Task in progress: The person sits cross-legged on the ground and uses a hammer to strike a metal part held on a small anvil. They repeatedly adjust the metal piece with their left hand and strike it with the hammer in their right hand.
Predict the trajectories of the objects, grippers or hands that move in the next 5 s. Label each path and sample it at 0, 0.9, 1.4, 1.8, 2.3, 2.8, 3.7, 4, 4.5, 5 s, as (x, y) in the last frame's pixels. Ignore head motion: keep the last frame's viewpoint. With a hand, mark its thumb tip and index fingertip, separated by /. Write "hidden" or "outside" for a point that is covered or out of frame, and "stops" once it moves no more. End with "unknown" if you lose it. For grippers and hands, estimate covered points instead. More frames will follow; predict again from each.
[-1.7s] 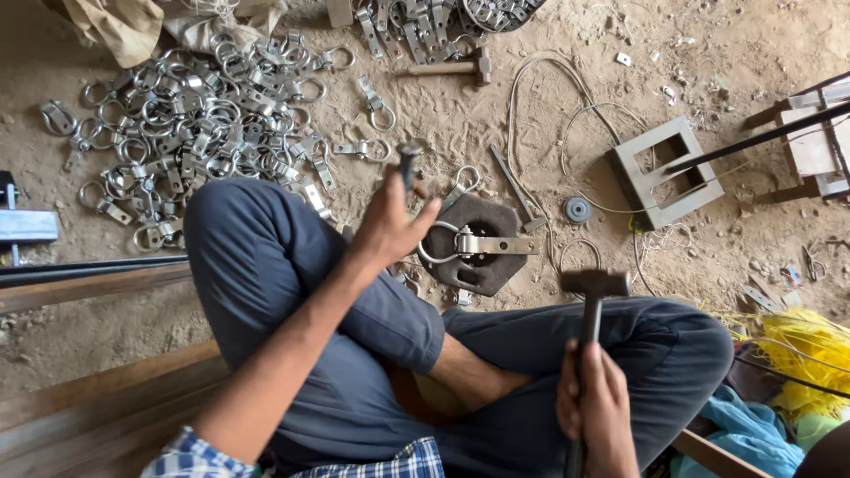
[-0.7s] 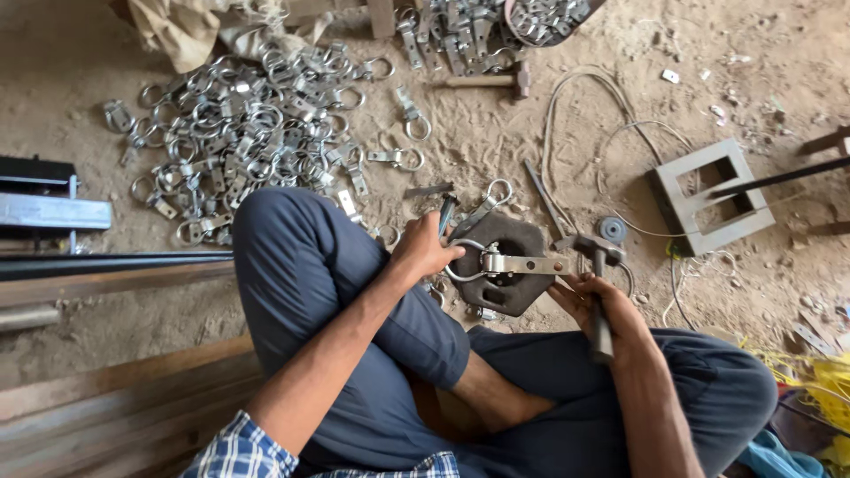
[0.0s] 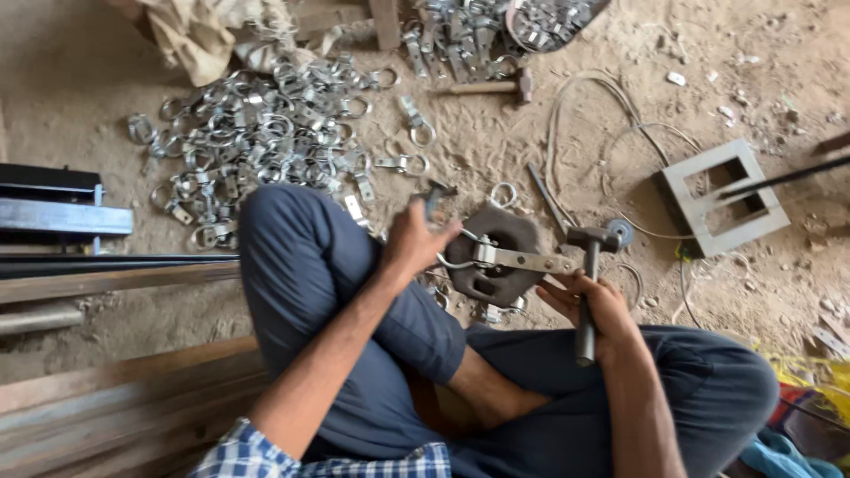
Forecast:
hammer with dark metal handle: (590, 275) (585, 266) (587, 269) (582, 269) (581, 270) (581, 272) (582, 271) (583, 271) (621, 270) (582, 318)
steel punch: (432, 203) (515, 245) (520, 247) (522, 243) (512, 240) (505, 245) (521, 248) (516, 247) (526, 251) (536, 261)
left hand: (455, 222)/(433, 214) (539, 254)/(535, 243) (544, 254)/(538, 242) (541, 254)/(540, 240) (532, 252)/(530, 239) (529, 256)/(526, 240) (546, 257)/(544, 244) (540, 258)/(538, 245) (531, 263)/(533, 244) (537, 268)/(541, 248)
right hand: (571, 283)/(573, 274) (566, 269)/(570, 267) (567, 269)/(573, 267) (562, 267)/(568, 266) (566, 265)/(569, 264) (564, 263)/(568, 266) (565, 265)/(569, 266) (566, 264)/(570, 266) (602, 271)/(597, 287) (573, 343)/(575, 356)

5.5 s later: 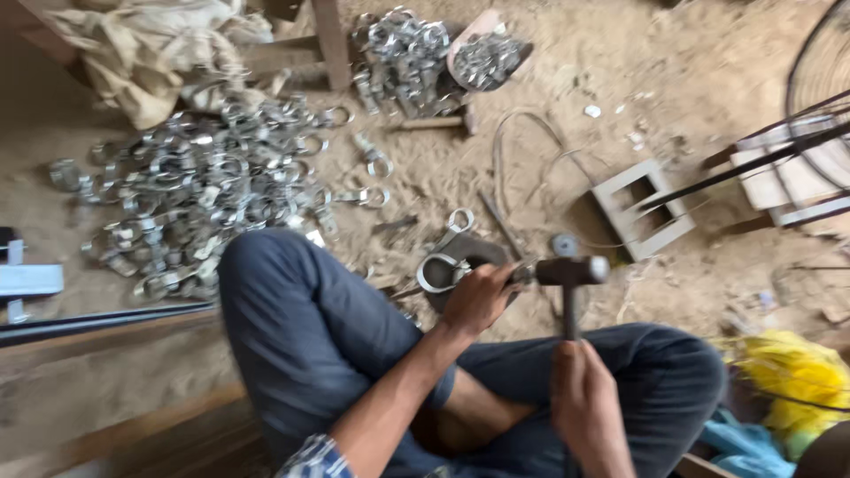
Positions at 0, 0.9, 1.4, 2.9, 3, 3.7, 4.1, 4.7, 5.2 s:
hammer with dark metal handle: (571, 325) (626, 389) (627, 387) (589, 325) (599, 349) (634, 385) (635, 384) (600, 372) (593, 361)
steel punch: (514, 275) (491, 261) (497, 262) (520, 271) (516, 270) (490, 260) (494, 259) (518, 281) (523, 295)
metal swivel ring with flat strap: (465, 272) (478, 264) (486, 264) (469, 269) (464, 266) (477, 266) (480, 265) (466, 279) (466, 296)
left hand: (520, 286)/(518, 264) (515, 271)/(510, 258) (520, 272)/(516, 258) (515, 281)/(519, 262) (514, 281)/(516, 262) (514, 269)/(511, 257) (516, 268)/(515, 257) (512, 280)/(518, 264) (514, 302)/(518, 282)
right hand: (571, 353)/(562, 359) (648, 407)/(602, 417) (649, 409)/(604, 418) (590, 351)/(568, 369) (611, 374)/(578, 389) (651, 408)/(606, 418) (651, 405)/(608, 415) (588, 394)/(585, 408) (568, 361)/(576, 352)

